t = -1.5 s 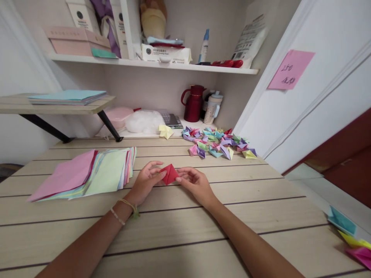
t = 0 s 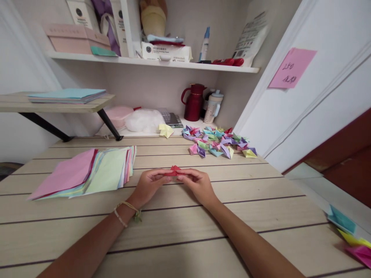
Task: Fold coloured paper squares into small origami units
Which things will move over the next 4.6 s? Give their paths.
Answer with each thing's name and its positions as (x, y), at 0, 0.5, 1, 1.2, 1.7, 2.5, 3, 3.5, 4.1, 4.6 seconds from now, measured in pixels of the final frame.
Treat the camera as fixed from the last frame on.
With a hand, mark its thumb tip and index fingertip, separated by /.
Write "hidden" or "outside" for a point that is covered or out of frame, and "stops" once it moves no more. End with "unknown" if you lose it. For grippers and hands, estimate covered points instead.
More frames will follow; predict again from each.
red origami paper: (174, 171) (174, 175) (174, 183) (176, 185) (176, 179) (180, 175) (178, 178) (177, 179) (180, 177) (176, 177)
left hand: (171, 178)/(173, 173) (171, 177)/(171, 171) (169, 174)/(173, 175) (172, 178)/(177, 179) (177, 187)/(174, 176) (176, 187)/(173, 174) (175, 184)/(174, 182) (176, 184)/(171, 177) (176, 186)/(178, 182) (174, 181)/(170, 181)

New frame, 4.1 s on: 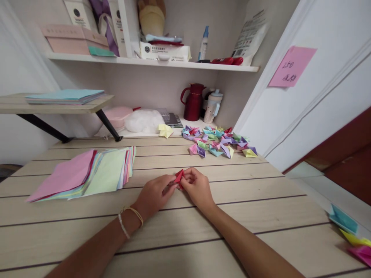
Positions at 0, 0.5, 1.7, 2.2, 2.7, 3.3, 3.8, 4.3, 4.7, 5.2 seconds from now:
red origami paper: (179, 178) (176, 177) (173, 175) (173, 177) (172, 176) (173, 176) (172, 176) (172, 176) (172, 177) (173, 123)
left hand: (175, 187)/(177, 183) (174, 181)/(169, 181) (168, 178)/(169, 175) (171, 179)/(171, 174) (170, 178)/(174, 175) (168, 176)/(169, 174) (167, 173)/(167, 172) (168, 172)/(168, 170) (167, 172)/(167, 168) (156, 165)/(158, 167)
right hand: (182, 178)/(181, 177) (179, 180)/(179, 180) (179, 178)/(176, 173) (178, 179)/(176, 172) (180, 179)/(176, 174) (178, 181)/(175, 176) (178, 177)/(175, 182) (180, 175)/(175, 171) (179, 178)/(176, 177) (149, 145)/(154, 132)

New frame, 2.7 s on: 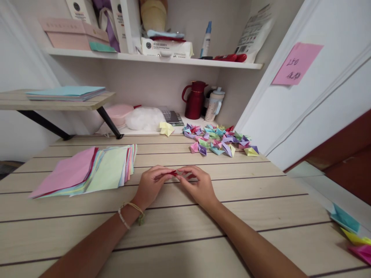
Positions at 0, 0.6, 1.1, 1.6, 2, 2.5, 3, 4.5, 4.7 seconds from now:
red origami paper: (173, 174) (174, 174) (173, 174) (173, 174) (173, 175) (174, 120) stops
light green origami paper: (109, 169) (109, 169) (109, 169) (109, 169) (109, 169) (109, 169) (111, 169) (183, 159) (182, 159)
left hand: (172, 176)/(175, 172) (169, 173)/(170, 172) (169, 171)/(169, 170) (169, 170)/(169, 168) (168, 170)/(168, 166) (157, 163)/(159, 165) unknown
right hand: (181, 177)/(178, 172) (179, 179)/(176, 174) (179, 175)/(176, 180) (181, 173)/(176, 169) (180, 176)/(178, 175) (150, 143)/(155, 130) (121, 165)/(132, 162) (194, 166)/(195, 169) (195, 163)/(199, 152)

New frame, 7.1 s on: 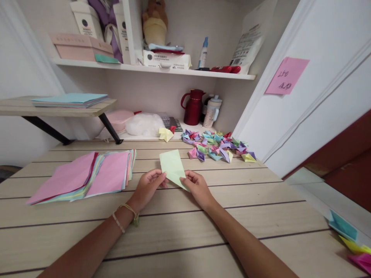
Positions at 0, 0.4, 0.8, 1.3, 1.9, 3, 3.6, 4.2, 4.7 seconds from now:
light green origami paper: (173, 168) (175, 171) (176, 168) (172, 166) (175, 175) (176, 182) (177, 185) (174, 188) (173, 190)
left hand: (167, 176)/(168, 179) (168, 176)/(169, 179) (167, 176)/(170, 172) (169, 181)/(167, 167) (167, 176)/(168, 175) (168, 177)/(169, 178) (169, 178)/(170, 179) (169, 178)/(170, 179) (169, 178)/(170, 174)
right hand: (180, 180)/(178, 180) (178, 181)/(179, 185) (179, 180)/(178, 170) (179, 178)/(179, 179) (178, 180)/(180, 182) (181, 180)/(177, 179) (180, 180)/(179, 173) (178, 183)/(175, 180) (181, 184)/(172, 180)

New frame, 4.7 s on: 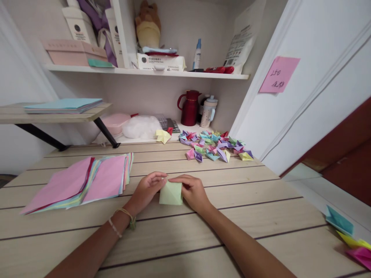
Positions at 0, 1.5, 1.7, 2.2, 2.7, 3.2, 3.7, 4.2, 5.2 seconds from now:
light green origami paper: (171, 193) (169, 180) (167, 181) (166, 179) (171, 180) (170, 185) (168, 186) (171, 180) (172, 177)
left hand: (166, 181)/(167, 177) (167, 183)/(165, 179) (166, 182)/(166, 182) (167, 182)/(169, 177) (165, 182)/(167, 178) (166, 182)/(165, 180) (169, 188)/(168, 179) (166, 183)/(165, 180) (167, 183)/(166, 173)
right hand: (179, 187)/(169, 183) (176, 182)/(172, 180) (176, 181)/(172, 185) (176, 181)/(172, 178) (178, 181)/(175, 178) (176, 180)/(175, 178) (174, 183)/(169, 179) (172, 185)/(170, 180) (176, 183)/(175, 168)

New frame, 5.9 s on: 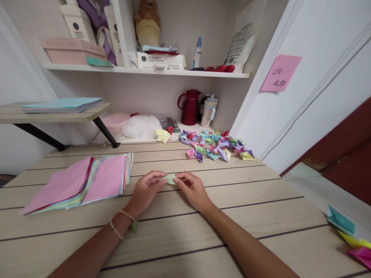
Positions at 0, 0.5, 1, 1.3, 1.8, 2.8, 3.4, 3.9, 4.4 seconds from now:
light green origami paper: (169, 179) (168, 179) (170, 183) (172, 180) (170, 181) (166, 187) (163, 192) (168, 186) (164, 178)
right hand: (176, 181)/(173, 178) (175, 182)/(171, 178) (177, 183)/(173, 171) (177, 180)/(172, 176) (175, 184)/(175, 177) (173, 188)/(171, 189) (170, 190)/(167, 190) (173, 185)/(171, 184) (171, 187)/(171, 178)

